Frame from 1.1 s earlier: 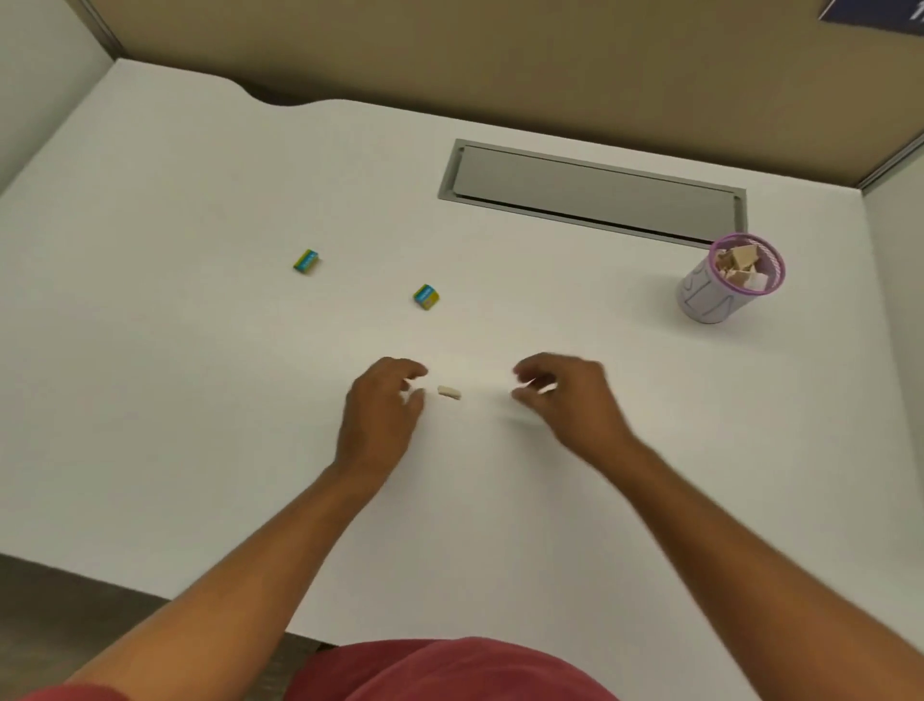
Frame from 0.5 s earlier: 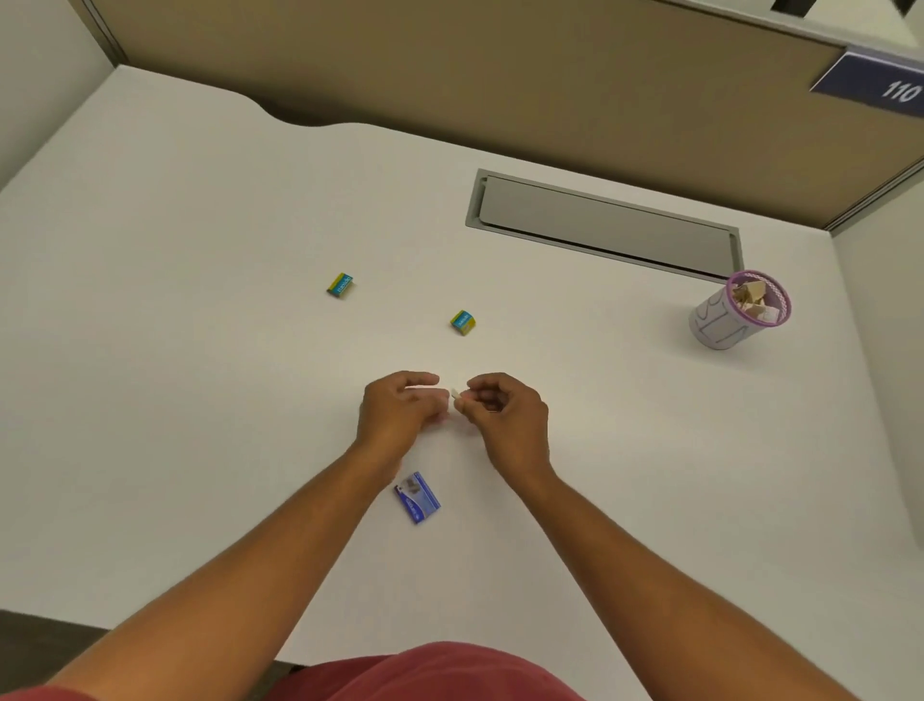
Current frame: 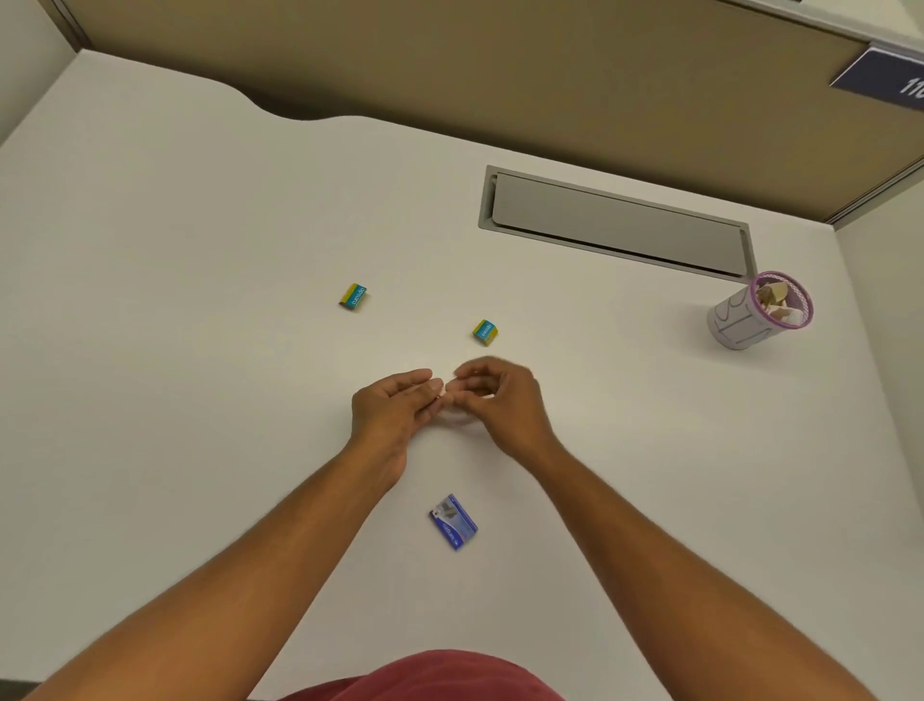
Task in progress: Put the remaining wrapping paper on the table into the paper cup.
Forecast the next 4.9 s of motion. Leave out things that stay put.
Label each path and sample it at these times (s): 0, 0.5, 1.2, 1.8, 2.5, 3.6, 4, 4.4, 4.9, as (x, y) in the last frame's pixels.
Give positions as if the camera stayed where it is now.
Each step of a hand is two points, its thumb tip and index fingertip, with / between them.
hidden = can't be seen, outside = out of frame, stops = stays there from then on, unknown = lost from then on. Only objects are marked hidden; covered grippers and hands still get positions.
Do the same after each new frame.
small cream paper scrap: (443, 390) (470, 386) (769, 336) hidden hidden hidden hidden hidden hidden
yellow and blue striped wrapper: (485, 332) (494, 343) (804, 334) (801, 311) (794, 314) (786, 312) stops
yellow and blue striped wrapper: (352, 296) (352, 296) (352, 296) (352, 296) (352, 296) (352, 296) (376, 307) (501, 316) (670, 329)
blue and grey paper packet: (453, 522) (453, 522) (453, 522) (453, 522) (453, 522) (461, 501) (524, 481) (591, 454) (750, 370)
left hand: (439, 388)/(432, 378) (462, 381)/(452, 368) (766, 323)/(757, 310) (784, 300)/(782, 291) (665, 302)/(661, 301) (366, 322)/(344, 283) (384, 320)/(382, 308) (403, 308)/(406, 301) (697, 324)/(672, 312)
right hand: (449, 395)/(456, 385) (497, 348)/(493, 341) (819, 338)/(820, 336) (822, 320)/(825, 315) (804, 311)/(798, 308) (444, 509)/(453, 466) (535, 472)/(530, 457) (610, 452)/(609, 442) (757, 375)/(772, 356)

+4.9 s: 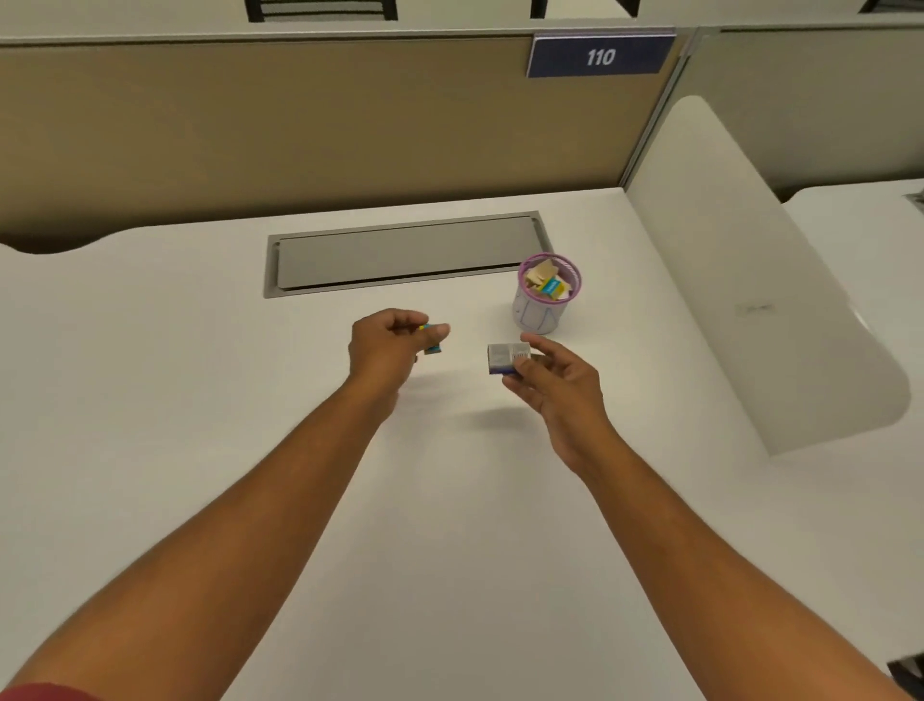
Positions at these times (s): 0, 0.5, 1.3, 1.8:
yellow and blue striped wrapper: (432, 343) (543, 256) (539, 274) (539, 274)
blue and grey paper packet: (508, 358) (592, 283) (565, 270) (565, 273)
left hand: (448, 331)/(427, 326) (549, 262)/(542, 253) (508, 284)/(517, 261) (458, 284)/(468, 247)
right hand: (517, 362)/(523, 339) (605, 284)/(612, 262) (563, 266)/(567, 264) (598, 225)/(580, 212)

